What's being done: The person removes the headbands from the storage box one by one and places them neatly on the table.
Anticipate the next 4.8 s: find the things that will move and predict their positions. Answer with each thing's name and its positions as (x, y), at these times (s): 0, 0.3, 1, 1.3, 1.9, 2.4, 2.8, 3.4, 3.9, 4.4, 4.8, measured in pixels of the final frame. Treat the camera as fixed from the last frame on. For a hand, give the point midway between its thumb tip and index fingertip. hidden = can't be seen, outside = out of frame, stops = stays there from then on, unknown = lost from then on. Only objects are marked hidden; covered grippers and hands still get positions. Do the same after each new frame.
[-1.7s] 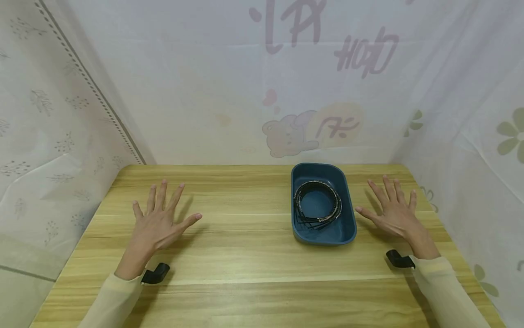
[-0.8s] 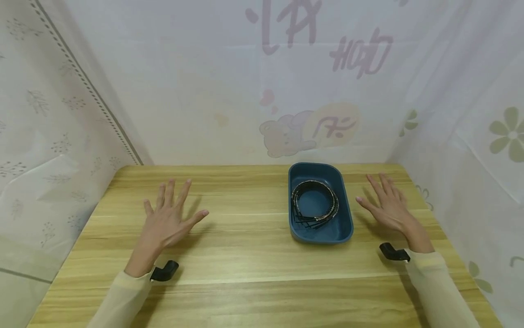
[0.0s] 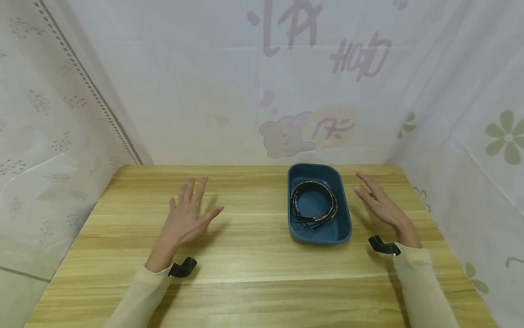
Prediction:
left hand: (206, 191) (211, 189) (219, 180) (226, 175) (249, 174) (264, 173) (279, 175) (303, 178) (318, 183) (323, 192) (328, 202)
right hand: (352, 181) (348, 181) (341, 188) (338, 190) stops

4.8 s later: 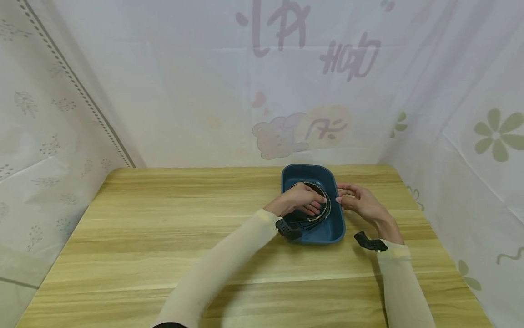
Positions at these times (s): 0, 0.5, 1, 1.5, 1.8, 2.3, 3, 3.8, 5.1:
black toothed headband with gold decoration: (310, 203) (310, 203) (310, 201) (311, 199) (311, 198) (309, 194) (307, 186) (293, 179) (254, 179)
left hand: (321, 203) (322, 208) (323, 203) (327, 201) (326, 199) (322, 195) (320, 187) (303, 179) (266, 179)

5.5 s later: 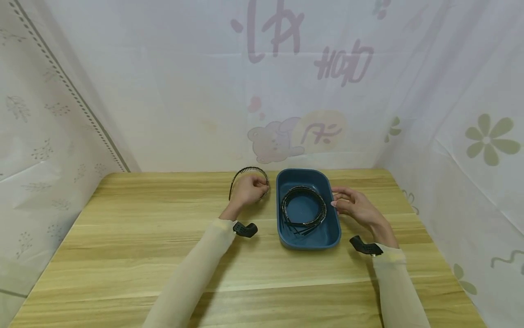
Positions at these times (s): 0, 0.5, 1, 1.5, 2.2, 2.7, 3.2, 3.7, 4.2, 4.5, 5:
left hand: (261, 187) (261, 190) (260, 189) (261, 181) (275, 176) (289, 180) (303, 185) (312, 196) (316, 204) (317, 207) (319, 214)

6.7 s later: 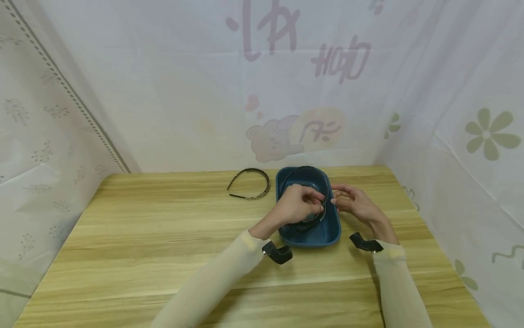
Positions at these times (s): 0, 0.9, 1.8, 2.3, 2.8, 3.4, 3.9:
black toothed headband: (307, 190) (283, 176) (241, 174) (218, 176) (205, 181) (203, 183) (203, 185)
left hand: (318, 206) (294, 191) (252, 183) (229, 183) (215, 187) (212, 192) (213, 193)

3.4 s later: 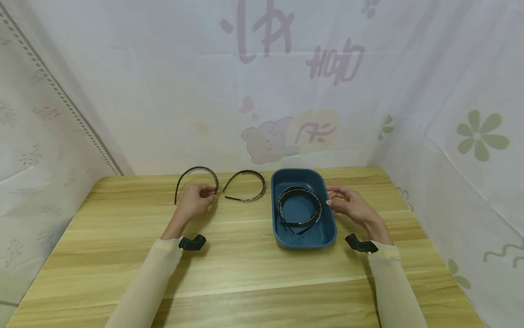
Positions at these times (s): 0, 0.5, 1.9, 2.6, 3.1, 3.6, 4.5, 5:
left hand: (207, 194) (208, 196) (217, 187) (230, 186) (240, 187) (249, 187) (270, 188) (286, 191)

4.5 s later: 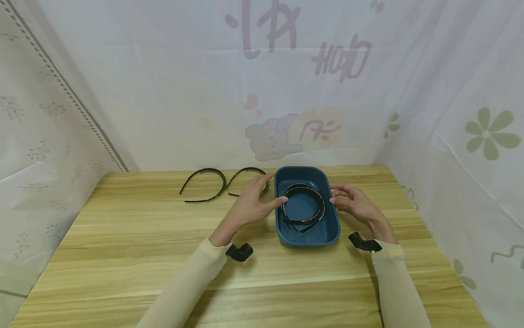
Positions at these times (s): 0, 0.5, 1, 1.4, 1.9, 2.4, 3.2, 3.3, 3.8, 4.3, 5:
black toothed headband with silver rhinestones: (303, 204) (303, 204) (303, 204) (303, 204) (303, 204) (303, 204) (303, 204) (303, 204) (303, 204) (304, 201) (304, 192)
left hand: (274, 186) (289, 189) (304, 189) (313, 190) (317, 201) (317, 212) (314, 221) (315, 221) (315, 220) (314, 218) (315, 211)

